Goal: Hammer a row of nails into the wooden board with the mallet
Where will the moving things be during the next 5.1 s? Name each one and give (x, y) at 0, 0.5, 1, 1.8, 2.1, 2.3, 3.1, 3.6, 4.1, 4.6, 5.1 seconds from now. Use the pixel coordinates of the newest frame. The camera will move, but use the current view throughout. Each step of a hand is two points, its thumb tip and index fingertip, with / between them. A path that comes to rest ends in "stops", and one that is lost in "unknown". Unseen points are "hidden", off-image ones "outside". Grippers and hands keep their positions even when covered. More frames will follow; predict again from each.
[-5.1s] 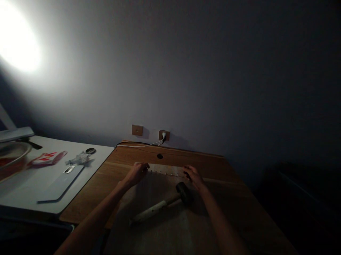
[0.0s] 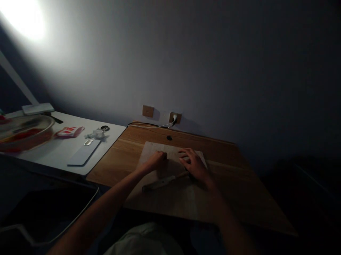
rubber mallet with pale handle: (173, 178) (173, 178) (173, 178) (173, 178) (173, 178) (173, 178) (173, 178) (173, 178) (191, 184) (224, 204) (230, 199)
square wooden board: (170, 178) (170, 178) (172, 179) (151, 170) (138, 164) (136, 164) (156, 175) (186, 184) (187, 172) stops
bunch of small metal nails: (163, 157) (160, 155) (158, 162) (167, 162) (167, 162) (167, 162) (167, 162) (167, 162) (167, 162) (167, 162) (172, 161)
left hand: (166, 162)/(164, 163) (162, 159)/(163, 160) (162, 168)/(163, 163) (119, 166)/(121, 163) (102, 167)/(105, 162) (97, 170)/(102, 162) (127, 174)/(129, 169) (156, 169)/(157, 165) (162, 157)/(166, 156) (164, 156)/(166, 155) (172, 163)/(176, 162)
right hand: (181, 159)/(177, 154) (196, 173)/(194, 169) (206, 182)/(205, 178) (181, 184)/(182, 177) (167, 179)/(167, 172) (167, 178)/(167, 171) (194, 179)/(194, 176) (209, 188)/(208, 196) (194, 177)/(196, 187) (216, 184)/(216, 187) (225, 180)/(226, 185)

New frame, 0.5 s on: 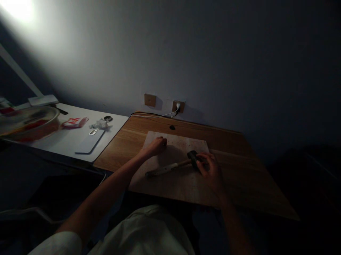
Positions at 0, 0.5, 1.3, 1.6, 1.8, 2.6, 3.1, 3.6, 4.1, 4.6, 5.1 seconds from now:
rubber mallet with pale handle: (175, 166) (175, 166) (175, 166) (175, 166) (175, 166) (175, 166) (175, 166) (193, 170) (225, 189) (232, 184) (218, 183)
square wooden board: (174, 166) (174, 165) (153, 157) (140, 152) (138, 151) (157, 161) (186, 168) (187, 157) stops
bunch of small metal nails: (163, 144) (160, 150) (169, 150) (169, 150) (169, 150) (169, 150) (169, 150) (169, 150) (169, 150) (175, 150) (188, 152)
left hand: (164, 148)/(165, 148) (164, 155)/(165, 151) (123, 154)/(124, 151) (106, 155)/(109, 151) (103, 157)/(107, 150) (131, 162)/(133, 157) (159, 156)/(160, 153) (165, 145)/(168, 144) (166, 145)/(169, 144) (175, 151)/(179, 150) (188, 156)/(190, 155)
right hand: (198, 160)/(197, 157) (208, 169)/(207, 165) (183, 171)/(184, 164) (169, 166)/(169, 159) (170, 165)/(169, 158) (197, 166)/(196, 164) (211, 174)/(210, 182) (196, 164)/(198, 174) (218, 170)/(218, 174) (228, 167)/(229, 172) (213, 165)/(216, 168)

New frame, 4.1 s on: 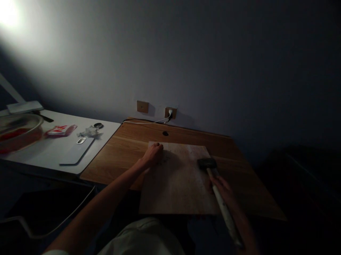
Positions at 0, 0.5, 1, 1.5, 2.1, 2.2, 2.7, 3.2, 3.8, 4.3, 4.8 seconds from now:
rubber mallet with pale handle: (218, 196) (224, 190) (211, 190) (207, 189) (207, 184) (207, 183) (209, 177) (206, 169) (208, 180) stops
bunch of small metal nails: (163, 157) (168, 157) (181, 159) hidden hidden hidden hidden hidden (177, 163) (177, 163) hidden
left hand: (160, 152)/(162, 151) (168, 158)/(172, 157) (181, 163)/(184, 162) (187, 153)/(190, 150) (188, 150)/(192, 149) (187, 150)/(191, 149) (187, 150)/(191, 147) (187, 151)/(190, 144) (182, 151)/(183, 149) (183, 154)/(181, 152) (186, 163)/(187, 163)
right hand: (210, 177)/(211, 180) (219, 173)/(221, 177) (206, 171)/(209, 174) (202, 171)/(202, 172) (201, 167)/(199, 165) (201, 168)/(199, 167) (202, 165)/(202, 165) (196, 157)/(196, 157) (200, 167)/(200, 167) (200, 168)/(200, 168) (198, 170)/(200, 172)

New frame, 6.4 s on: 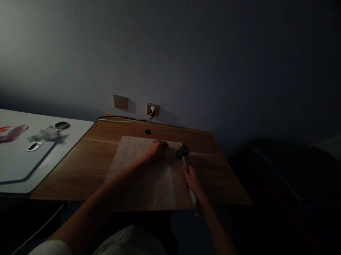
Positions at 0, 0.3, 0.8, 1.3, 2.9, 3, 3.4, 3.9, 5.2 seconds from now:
rubber mallet with pale handle: (189, 178) (189, 177) (189, 178) (190, 175) (187, 175) (185, 179) (185, 181) (185, 181) (189, 163)
left hand: (164, 148)/(168, 147) (164, 148)/(168, 147) (164, 149)/(167, 148) (164, 147)/(169, 143) (160, 153)/(164, 152) (160, 155)/(160, 157) (156, 150)/(160, 151) (158, 146)/(162, 148) (158, 147)/(162, 142)
right hand: (183, 166)/(182, 168) (182, 166)/(182, 168) (182, 166)/(182, 168) (182, 160)/(183, 166) (179, 161)/(178, 165) (177, 165)/(177, 170) (180, 167)/(178, 171) (179, 167)/(178, 172) (183, 153)/(180, 156)

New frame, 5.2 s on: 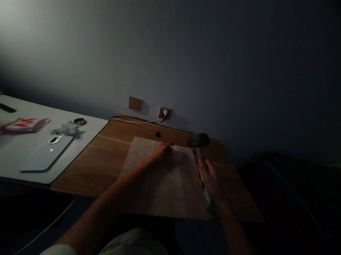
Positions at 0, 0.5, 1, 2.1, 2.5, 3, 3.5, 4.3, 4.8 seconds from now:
rubber mallet with pale handle: (204, 172) (191, 168) hidden (192, 190) (193, 190) (193, 190) (193, 190) (179, 171) (186, 163)
left hand: (168, 151)/(173, 146) (168, 153)/(172, 145) (168, 153)/(172, 147) (170, 163)/(172, 163) (167, 163)/(168, 165) (164, 149)/(167, 150) (163, 151)/(167, 151) (163, 151)/(167, 146) (163, 152)/(167, 145)
right hand: (198, 161)/(193, 163) (184, 155)/(182, 160) unknown

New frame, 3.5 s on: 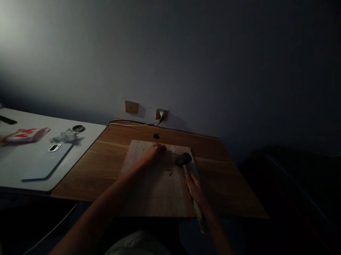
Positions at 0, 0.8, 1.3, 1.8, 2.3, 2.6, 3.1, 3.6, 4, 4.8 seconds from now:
rubber mallet with pale handle: (192, 189) (177, 170) (183, 162) (190, 176) (191, 190) (191, 190) (191, 190) (192, 187) (192, 188) (189, 186)
left hand: (161, 151)/(165, 151) (161, 152)/(165, 146) (161, 153)/(164, 146) (163, 155)/(167, 149) (165, 159)/(169, 160) (155, 148)/(159, 148) (154, 150)/(158, 149) (154, 151)/(157, 150) (154, 151)/(157, 150) (155, 154)/(160, 149)
right hand: (185, 174)/(184, 179) (170, 157)/(172, 164) (176, 152)/(175, 156) (182, 163)/(180, 167) (184, 174)/(184, 180) (185, 174)/(183, 178) (185, 174)/(183, 178) (185, 171)/(183, 176) (186, 171)/(184, 175) (181, 170)/(181, 175)

